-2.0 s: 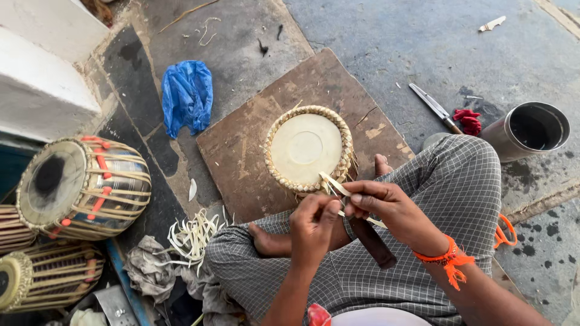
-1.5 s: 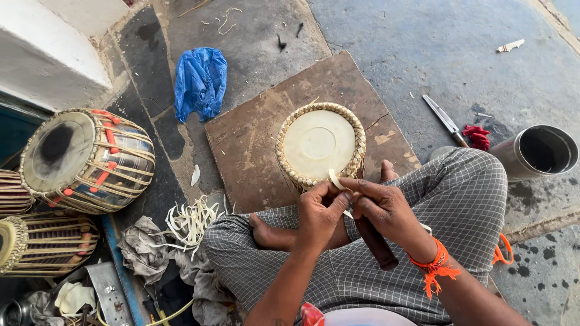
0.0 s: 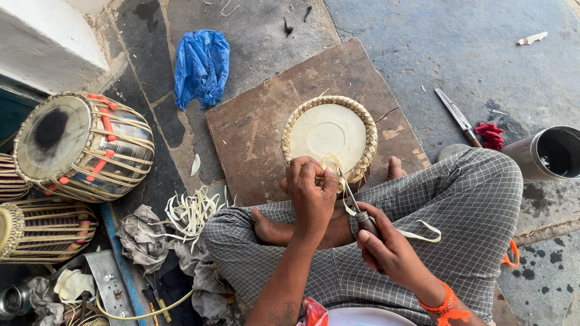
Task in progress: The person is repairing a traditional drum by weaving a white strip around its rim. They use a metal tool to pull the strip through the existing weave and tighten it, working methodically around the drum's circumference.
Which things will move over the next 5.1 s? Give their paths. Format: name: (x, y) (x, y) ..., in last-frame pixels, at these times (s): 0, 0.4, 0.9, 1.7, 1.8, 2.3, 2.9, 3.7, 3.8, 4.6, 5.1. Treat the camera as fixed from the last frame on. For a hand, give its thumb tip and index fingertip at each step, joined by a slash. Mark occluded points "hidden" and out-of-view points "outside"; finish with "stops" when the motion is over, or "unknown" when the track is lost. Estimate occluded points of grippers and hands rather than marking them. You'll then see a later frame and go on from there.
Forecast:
wooden tabla drum with cream head and braided rim: (330, 147) (331, 147) (321, 140) (329, 144) (329, 141) (333, 134) (331, 136) (327, 135) (327, 134) (321, 166) (337, 160)
metal awl with dark wooden handle: (364, 220) (363, 221) (445, 224) (396, 293) (396, 293) (396, 293) (396, 293) (396, 293) (396, 293) (396, 293) hidden
white rawhide weaving strip: (350, 209) (349, 208) (373, 212) (343, 197) (341, 192) (377, 199) (346, 192) (346, 185) (349, 193) (358, 141) (347, 126)
left hand: (331, 172)/(324, 176) (342, 175)/(333, 177) (331, 178)/(327, 176) (337, 177)/(329, 177) (338, 177)/(330, 176) (333, 191)/(334, 174) (339, 195)/(336, 181) (340, 195)/(340, 167) (341, 194)/(340, 166) (340, 197)/(327, 203) (342, 159)/(329, 164)
right hand: (362, 234)/(355, 207) (360, 234)/(355, 208) (441, 258)/(438, 239) (353, 191)/(353, 207) (353, 189)/(354, 204) (414, 175)/(396, 192) (356, 200)/(359, 198) (354, 205)/(356, 204) (356, 203)/(361, 209) (385, 140)/(365, 146) (361, 132)/(351, 139)

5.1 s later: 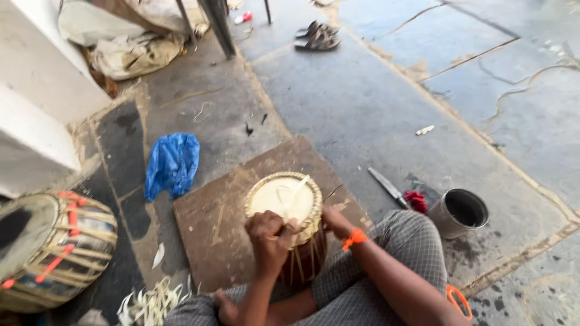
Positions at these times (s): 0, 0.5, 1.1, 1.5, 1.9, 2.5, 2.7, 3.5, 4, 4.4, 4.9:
wooden tabla drum with cream head and braided rim: (290, 222) (284, 229) (285, 241) (279, 240) (283, 233) (280, 227) (281, 227) (276, 228) (274, 226) (275, 225) (279, 236)
metal awl with dark wooden handle: hidden hidden hidden outside outside (320, 242) (317, 244) (319, 236) (315, 234) (303, 242) (301, 251)
white rawhide weaving strip: (295, 195) (273, 183) (276, 192) (273, 188) (279, 189) (287, 191) stops
left hand: (295, 221)/(285, 227) (269, 194)/(260, 202) (274, 204)/(261, 213) (266, 208)/(265, 204) (284, 215)/(273, 207) (289, 218)/(278, 206) (297, 220)/(278, 207) (300, 219)/(274, 208) (292, 211)/(269, 208) (290, 210)/(273, 209) (281, 209)/(277, 208)
right hand: (315, 201)/(308, 208) outside/(293, 316) outside outside outside/(376, 317) (332, 260)/(333, 237) (324, 264)/(327, 234) (328, 254)/(324, 225) (322, 251)/(319, 225) (304, 259)/(301, 233) (303, 268)/(305, 237)

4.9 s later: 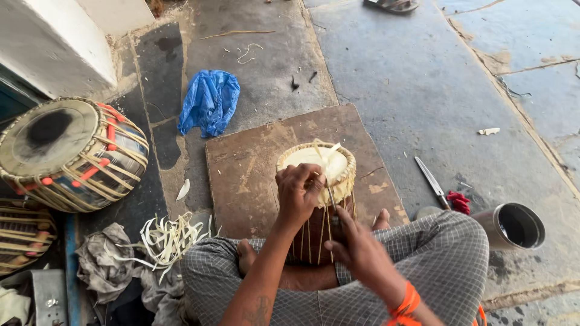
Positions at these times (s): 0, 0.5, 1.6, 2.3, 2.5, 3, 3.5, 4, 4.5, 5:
wooden tabla drum with cream head and braided rim: (316, 201) (313, 210) (318, 209) (321, 208) (326, 210) (318, 205) (317, 204) stops
white rawhide weaving strip: (326, 160) (355, 175) (334, 171) (318, 147) (314, 168) (311, 156) (302, 171) (291, 165) (297, 171) (296, 166)
left hand: (325, 175)/(320, 172) (320, 180)/(322, 175) (325, 178)/(324, 174) (325, 178)/(323, 176) (328, 180)/(329, 173) (324, 185)/(322, 179) (330, 187)/(327, 177) (310, 178)/(306, 177) (321, 189)/(316, 178) (320, 185)/(311, 189)
right hand: (333, 239)/(342, 209) (341, 234)/(337, 225) (340, 195)/(341, 200) (340, 162)/(334, 154) (335, 183)/(331, 156) (334, 185)/(329, 178) (331, 187)/(339, 153) (351, 183)/(348, 170) (328, 189)/(329, 181) (331, 183)/(330, 177)

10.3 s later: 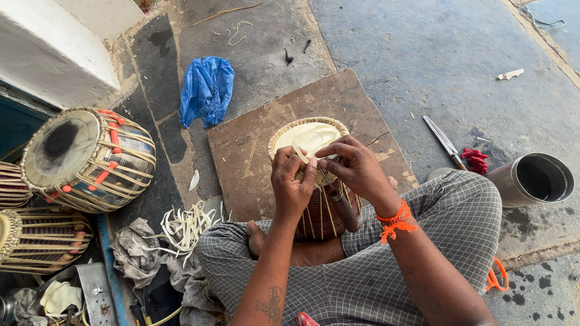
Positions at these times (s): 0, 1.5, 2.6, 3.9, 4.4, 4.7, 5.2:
wooden tabla drum with cream head and braided rim: (315, 179) (313, 169) (311, 174) (322, 176) (323, 170) (321, 169) (319, 165)
metal awl with dark wooden handle: (340, 203) (347, 240) (395, 308) hidden (375, 190) (363, 185) (362, 182)
white rawhide weaving strip: (303, 155) (283, 108) (352, 184) (356, 165) stops
left hand: (315, 161)/(309, 164) (294, 131)/(291, 127) (319, 165)/(307, 149) (327, 148)/(321, 153) (325, 140)/(319, 140) (341, 159)/(318, 142) (344, 160)/(318, 142)
right hand: (321, 164)/(320, 156) (361, 264)/(350, 242) (371, 237)/(376, 219) (390, 313)/(380, 294) (382, 206)/(376, 187) (362, 200)/(364, 172) (362, 199)/(365, 170)

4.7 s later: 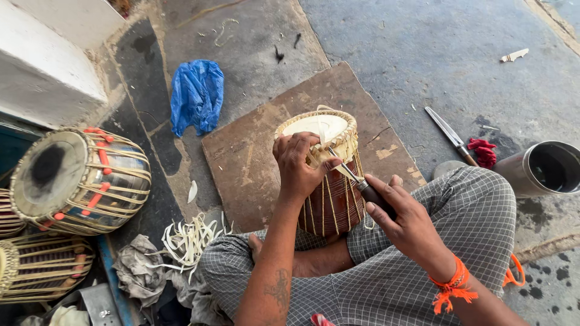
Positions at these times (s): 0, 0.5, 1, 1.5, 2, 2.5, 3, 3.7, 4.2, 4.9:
wooden tabla drum with cream head and braided rim: (323, 174) (320, 170) (319, 170) (320, 163) (320, 172) (320, 181) (324, 191) (324, 189) (322, 189) (320, 186)
metal awl with dark wooden handle: (368, 191) (368, 188) (364, 184) (364, 176) (344, 185) (356, 203) (357, 209) stops
white rawhide weaving strip: (346, 175) (346, 175) (346, 175) (346, 175) (346, 175) (334, 205) (337, 201) (319, 188) (309, 190) (300, 186)
left hand: (343, 162)/(317, 144) (346, 163)/(316, 144) (340, 158)/(311, 148) (333, 150)/(307, 147) (333, 155)/(308, 151) (328, 162)/(323, 156) (330, 166)/(328, 159) (324, 166)/(317, 161) (324, 166)/(316, 169) (325, 164)/(317, 169)
right hand: (368, 206)/(368, 175) (368, 205)/(369, 173) (366, 194)/(362, 170) (366, 187)/(362, 169) (343, 195)/(349, 166) (362, 196)/(361, 176) (335, 167)/(337, 162) (337, 164)/(323, 147) (345, 158)/(337, 135) (334, 164)/(331, 153)

